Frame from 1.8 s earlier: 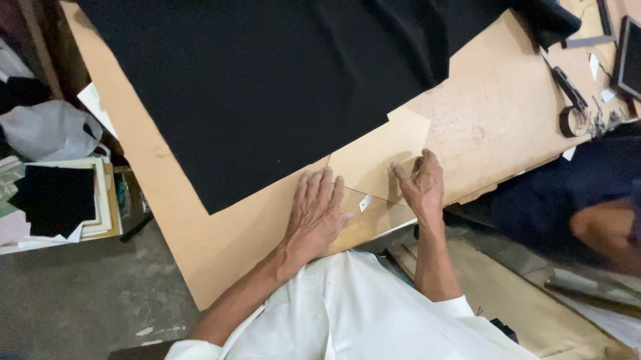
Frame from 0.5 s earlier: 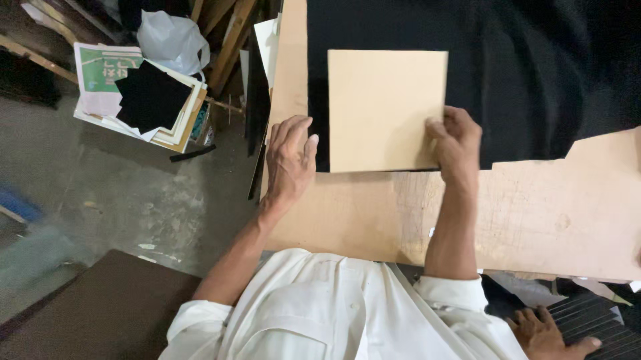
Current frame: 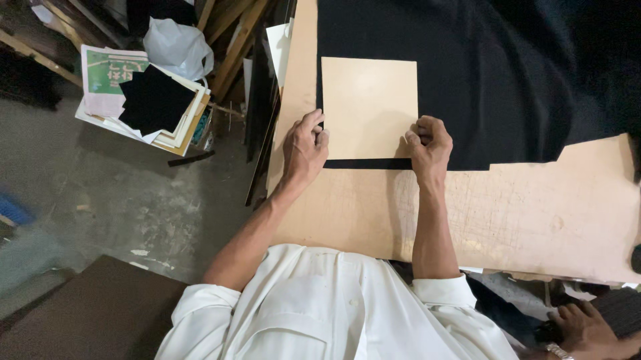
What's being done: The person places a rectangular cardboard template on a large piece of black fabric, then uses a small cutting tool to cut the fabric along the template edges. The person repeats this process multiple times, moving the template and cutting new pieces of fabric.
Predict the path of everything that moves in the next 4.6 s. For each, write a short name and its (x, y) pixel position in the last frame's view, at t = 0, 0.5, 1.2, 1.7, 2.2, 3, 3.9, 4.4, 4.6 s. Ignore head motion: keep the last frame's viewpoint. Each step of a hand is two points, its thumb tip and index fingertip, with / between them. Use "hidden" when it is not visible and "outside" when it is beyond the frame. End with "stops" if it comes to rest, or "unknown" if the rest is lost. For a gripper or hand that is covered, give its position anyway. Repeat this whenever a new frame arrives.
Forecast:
tan cardboard template: (370, 108) (365, 108) (355, 113) (360, 110) (360, 109) (360, 107) stops
small metal cutting blade: hidden hidden hidden hidden hidden hidden (432, 236) (446, 231) (448, 230)
left hand: (324, 132)/(318, 111) (312, 128)/(312, 110) (303, 130)/(303, 112) (305, 127)/(307, 110) (306, 129)/(307, 108) (306, 129)/(306, 108) (351, 156)/(356, 142) (364, 146)/(364, 104) (361, 152)/(362, 109)
right hand: (410, 132)/(419, 119) (410, 134)/(415, 122) (411, 143)/(409, 125) (412, 139)/(409, 124) (411, 137)/(409, 121) (409, 139)/(408, 119) (435, 260)/(430, 233) (443, 238)/(445, 231) (445, 236)/(444, 227)

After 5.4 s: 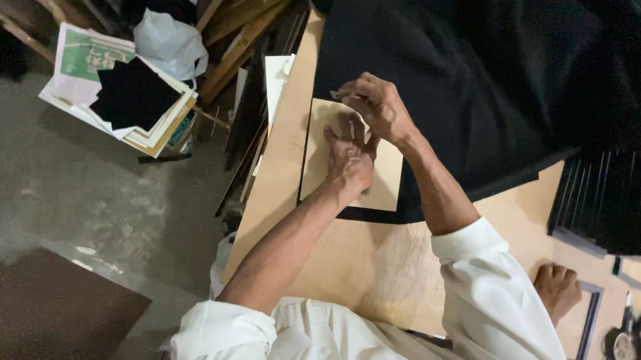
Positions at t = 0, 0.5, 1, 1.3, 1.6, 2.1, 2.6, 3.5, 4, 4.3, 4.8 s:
small metal cutting blade: (337, 95) (315, 97) (317, 97) (315, 91) (333, 88) (366, 82) (411, 84) (376, 85) (412, 122) stops
left hand: (364, 183)/(372, 128) (370, 174)/(375, 135) (369, 173)/(373, 130) (366, 173)/(371, 130) (365, 178)/(371, 132) (358, 178)/(368, 133) (355, 185)/(368, 131) (364, 203)/(368, 131) (365, 212)/(388, 135) (360, 212)/(387, 135) (357, 210)/(384, 136)
right hand: (348, 98)/(344, 92) (326, 98)/(319, 92) (327, 101)/(321, 96) (325, 101)/(314, 95) (340, 107)/(335, 104) (381, 93)/(382, 90) (417, 89)/(417, 88) (385, 90)/(381, 86) (410, 129)/(413, 124) (407, 131)/(410, 125) (405, 129)/(408, 128)

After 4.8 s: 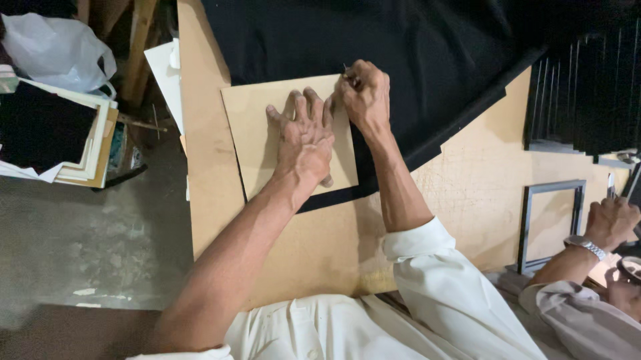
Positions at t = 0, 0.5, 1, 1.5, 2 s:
small metal cutting blade: (347, 70) (353, 136) (380, 206) (373, 185) (318, 135)
left hand: (321, 187)/(325, 98) (321, 189)/(326, 98) (318, 188)/(325, 95) (316, 167)/(305, 142) (227, 55)/(207, 59)
right hand: (347, 79)/(350, 77) (356, 150)/(360, 150) (380, 216)/(380, 210) (369, 197)/(376, 187) (316, 138)/(320, 132)

